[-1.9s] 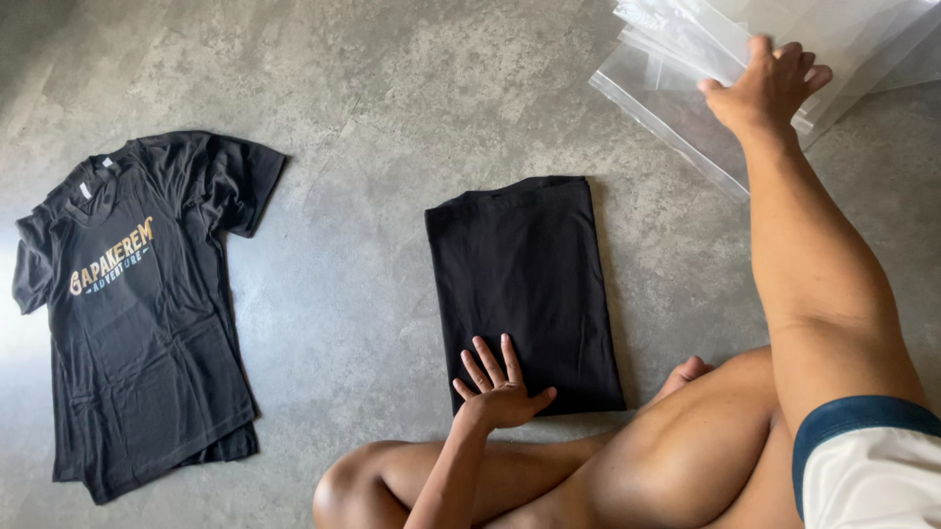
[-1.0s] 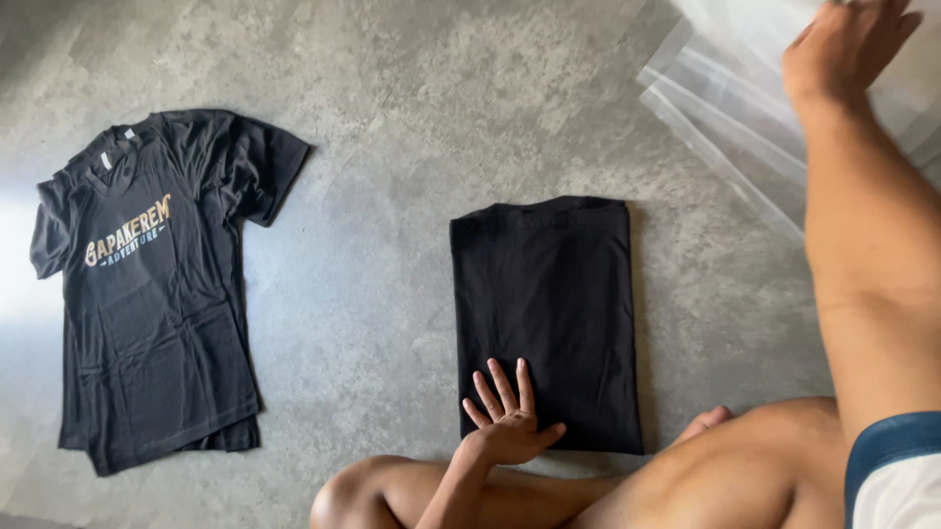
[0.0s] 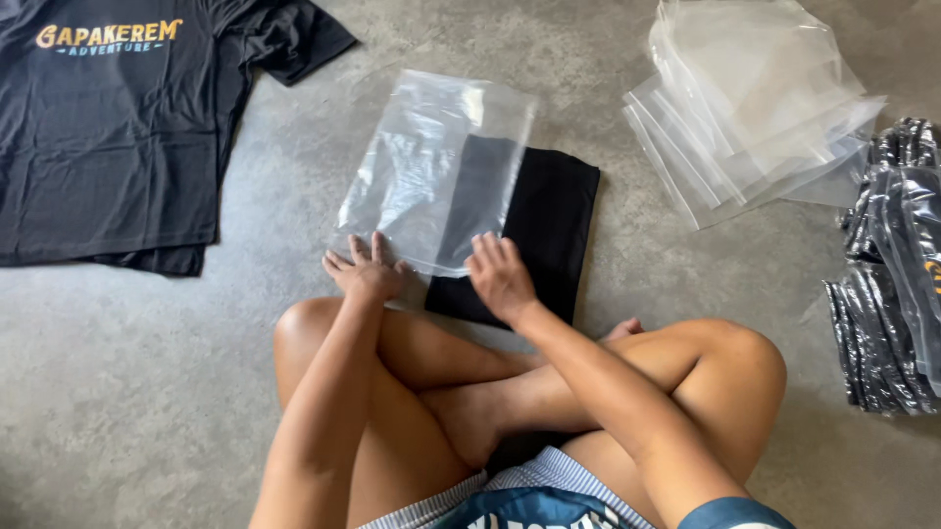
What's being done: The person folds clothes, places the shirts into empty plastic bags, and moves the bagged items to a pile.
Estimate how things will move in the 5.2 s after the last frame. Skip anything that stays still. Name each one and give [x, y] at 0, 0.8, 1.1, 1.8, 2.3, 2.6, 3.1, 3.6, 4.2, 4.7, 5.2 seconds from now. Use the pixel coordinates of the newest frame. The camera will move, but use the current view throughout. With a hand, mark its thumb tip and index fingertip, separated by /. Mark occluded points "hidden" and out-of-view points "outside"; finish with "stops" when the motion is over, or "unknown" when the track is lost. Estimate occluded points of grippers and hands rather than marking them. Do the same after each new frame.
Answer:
folded black T-shirt: [522, 232] [516, 231] [529, 230] [576, 207] [541, 222] [535, 228] [532, 222] [544, 231] [546, 231] [466, 281] [504, 247]
clear plastic zip bag: [438, 173] [352, 162] [352, 162] [352, 162] [352, 162] [352, 162] [352, 162] [352, 162] [375, 162] [399, 166] [524, 208]
left hand: [404, 271]/[376, 245] [555, 326]/[530, 285] [564, 300]/[555, 273] [526, 293]/[525, 289] [493, 291]/[456, 275] [491, 298]/[483, 298] [511, 246]/[504, 232] [455, 252]/[454, 249] [419, 229]/[420, 231] [430, 200]/[431, 205] [499, 235]/[442, 215]
right hand: [476, 275]/[477, 268] [556, 241]/[584, 240] [575, 235]/[584, 237] [530, 186]/[533, 181] [594, 231]/[624, 232] [583, 247]/[604, 226] [552, 241]/[546, 221] [553, 223]/[562, 221] [566, 216]/[568, 205] [486, 284]/[475, 286] [507, 247]/[521, 229]

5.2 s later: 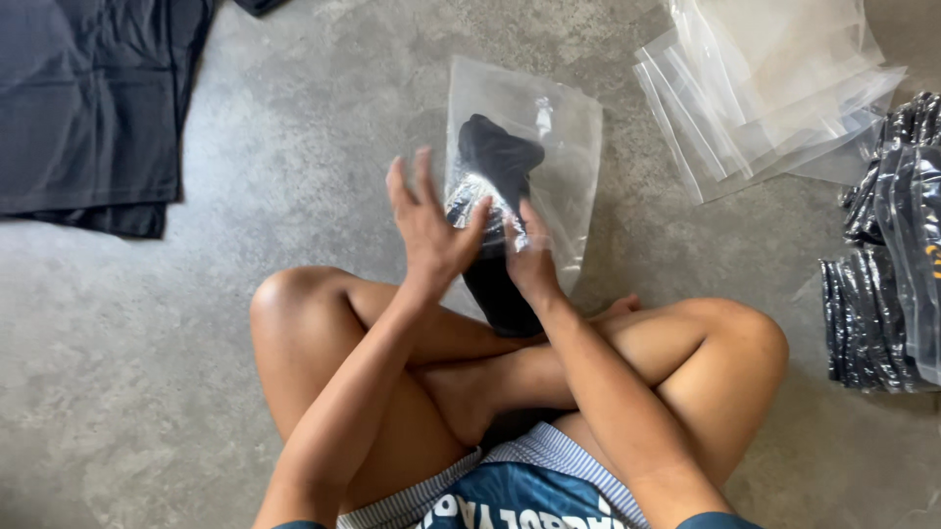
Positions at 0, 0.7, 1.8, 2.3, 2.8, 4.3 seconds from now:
folded black T-shirt: [497, 220] [556, 193] [559, 206] [558, 205] [564, 202] [568, 171]
clear plastic zip bag: [522, 179] [559, 178] [554, 201] [556, 199] [561, 193] [575, 161]
left hand: [496, 211]/[432, 184] [510, 264]/[463, 230] [516, 289]/[522, 271] [506, 282]/[500, 258] [545, 246]/[544, 195] [580, 162]/[558, 122]
right hand: [500, 221]/[515, 201] [539, 179]/[561, 172] [547, 254]/[571, 226] [550, 258]/[578, 229] [492, 277]/[523, 230] [482, 254]/[521, 220]

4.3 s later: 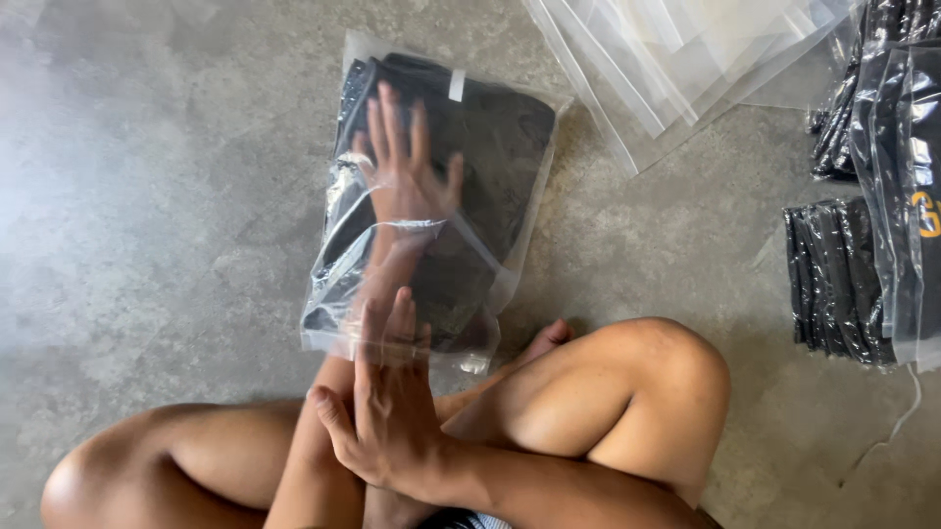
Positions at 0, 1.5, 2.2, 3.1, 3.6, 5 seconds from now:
folded black T-shirt: [434, 203] [446, 203] [447, 176] [452, 163] [442, 161] [429, 199]
clear plastic zip bag: [429, 203] [443, 209] [446, 182] [452, 170] [442, 168] [431, 206]
left hand: [459, 162]/[416, 110] [467, 282]/[450, 214] [496, 249]/[454, 181] [441, 322]/[422, 265] [399, 316]/[348, 273] [348, 322]/[211, 282]
right hand: [316, 398]/[372, 312] [361, 374]/[349, 334] [378, 354]/[363, 335] [481, 238]/[497, 222] [496, 275]/[528, 246] [395, 332]/[367, 309]

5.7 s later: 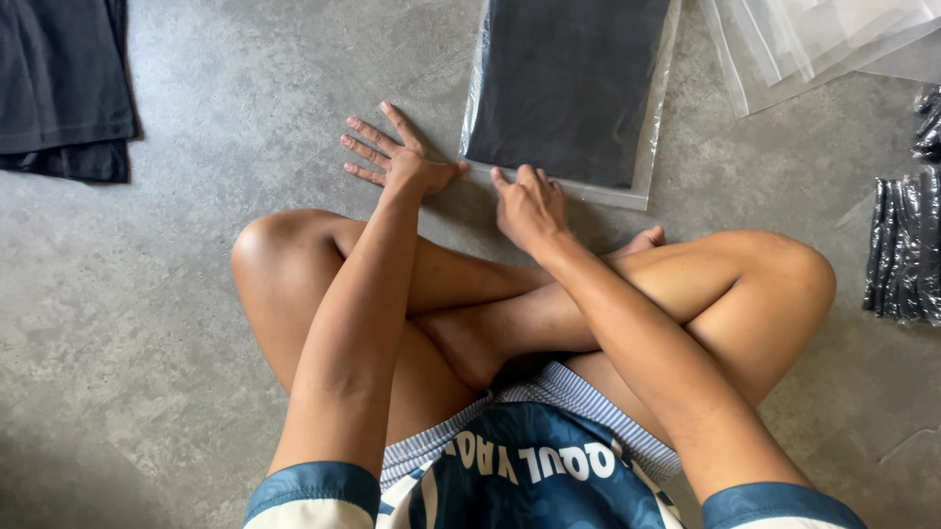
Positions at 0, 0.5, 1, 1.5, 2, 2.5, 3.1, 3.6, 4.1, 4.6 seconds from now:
folded black T-shirt: [568, 73] [561, 72] [555, 75] [547, 85] [549, 71] [550, 65] [549, 67] [551, 65] [554, 55] [554, 56]
clear plastic zip bag: [568, 81] [565, 79] [557, 82] [549, 93] [551, 78] [553, 72] [553, 74] [555, 73] [558, 63] [557, 63]
right hand: [502, 204]/[498, 187] [587, 200]/[589, 214] [612, 198]/[644, 197] [605, 169]/[634, 151] [573, 156]/[556, 143] [506, 193]/[502, 185] [504, 196]/[499, 180] [532, 193]/[534, 185] [604, 183]/[607, 194] [633, 181]/[641, 190]

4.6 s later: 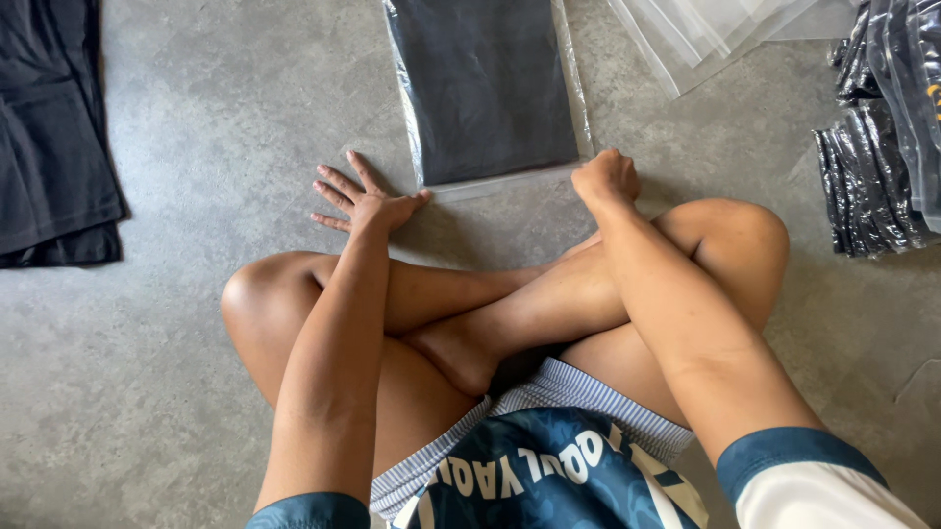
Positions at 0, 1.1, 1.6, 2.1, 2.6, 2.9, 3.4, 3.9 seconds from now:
folded black T-shirt: [485, 78] [481, 75] [487, 74] [577, 183] [691, 242] outside outside outside
clear plastic zip bag: [490, 84] [484, 81] [490, 80] [581, 188] [696, 248] outside outside outside
left hand: [431, 202]/[348, 162] [422, 200]/[407, 196] [450, 187]/[445, 189] [431, 200]/[463, 197] [595, 155]/[594, 132] outside [646, 155]/[664, 136] [541, 199]/[551, 159]
right hand: [582, 174]/[593, 182] [573, 179]/[584, 180] [564, 137]/[568, 153] [676, 149]/[678, 167] outside outside outside unknown

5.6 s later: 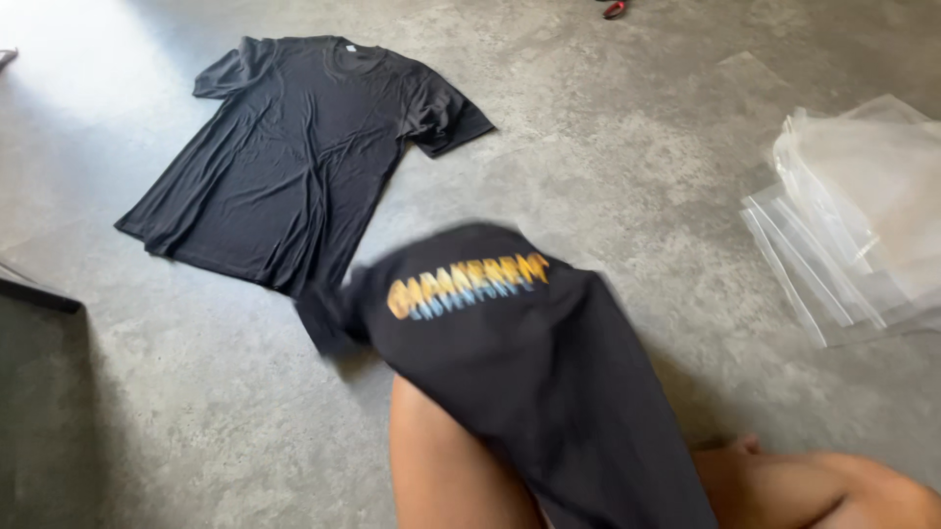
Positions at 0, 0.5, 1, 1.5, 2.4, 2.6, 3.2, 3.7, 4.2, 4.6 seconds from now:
black T-shirt with colorful print: [537, 375] [753, 440] [659, 369] [623, 238] [610, 251] [606, 264] [593, 269] [607, 278] [602, 286] [596, 294]
right hand: [547, 306]/[594, 286] [874, 314]/[902, 359] [912, 293]/outside [729, 356]/[771, 333] [809, 364]/[821, 374] [845, 379]/[860, 380] [779, 307]/[802, 296] [822, 330]/[816, 326] [794, 340]/[808, 354] [802, 351]/[800, 335]

